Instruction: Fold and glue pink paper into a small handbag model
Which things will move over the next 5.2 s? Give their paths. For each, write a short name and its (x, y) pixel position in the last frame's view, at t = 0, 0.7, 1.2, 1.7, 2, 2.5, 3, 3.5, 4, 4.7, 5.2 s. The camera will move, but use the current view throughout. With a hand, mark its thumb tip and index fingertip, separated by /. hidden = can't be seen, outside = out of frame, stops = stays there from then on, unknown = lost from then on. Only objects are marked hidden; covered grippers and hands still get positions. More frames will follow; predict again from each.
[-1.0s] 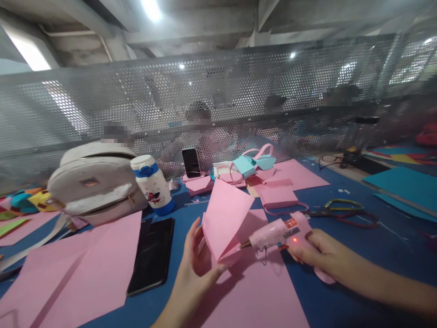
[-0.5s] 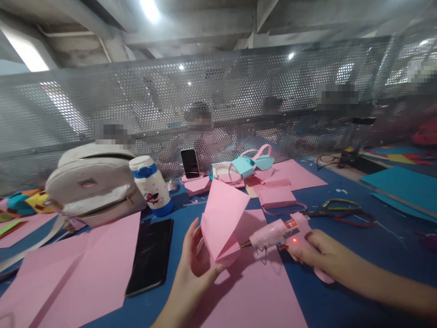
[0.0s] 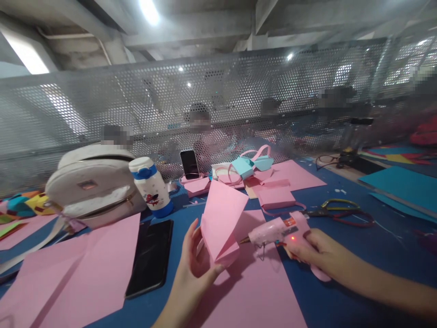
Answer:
pink hot glue gun: (289, 231) (308, 213) (352, 226) (394, 262) outside stops
folded pink paper handbag piece: (221, 221) (219, 223) (219, 222) (218, 220) (218, 222) (213, 225) (220, 234) (231, 235) (235, 239) stops
left hand: (219, 260)/(196, 221) (219, 259)/(195, 221) (220, 258)/(196, 221) (220, 260)/(196, 222) (221, 263)/(196, 223) (216, 264)/(195, 224) (233, 276)/(210, 229) (246, 305)/(230, 242) (250, 314)/(238, 249) (252, 315)/(243, 253) (251, 316)/(244, 253)
right hand: (283, 241)/(295, 255) (299, 223)/(309, 237) (342, 233)/(347, 245) unknown

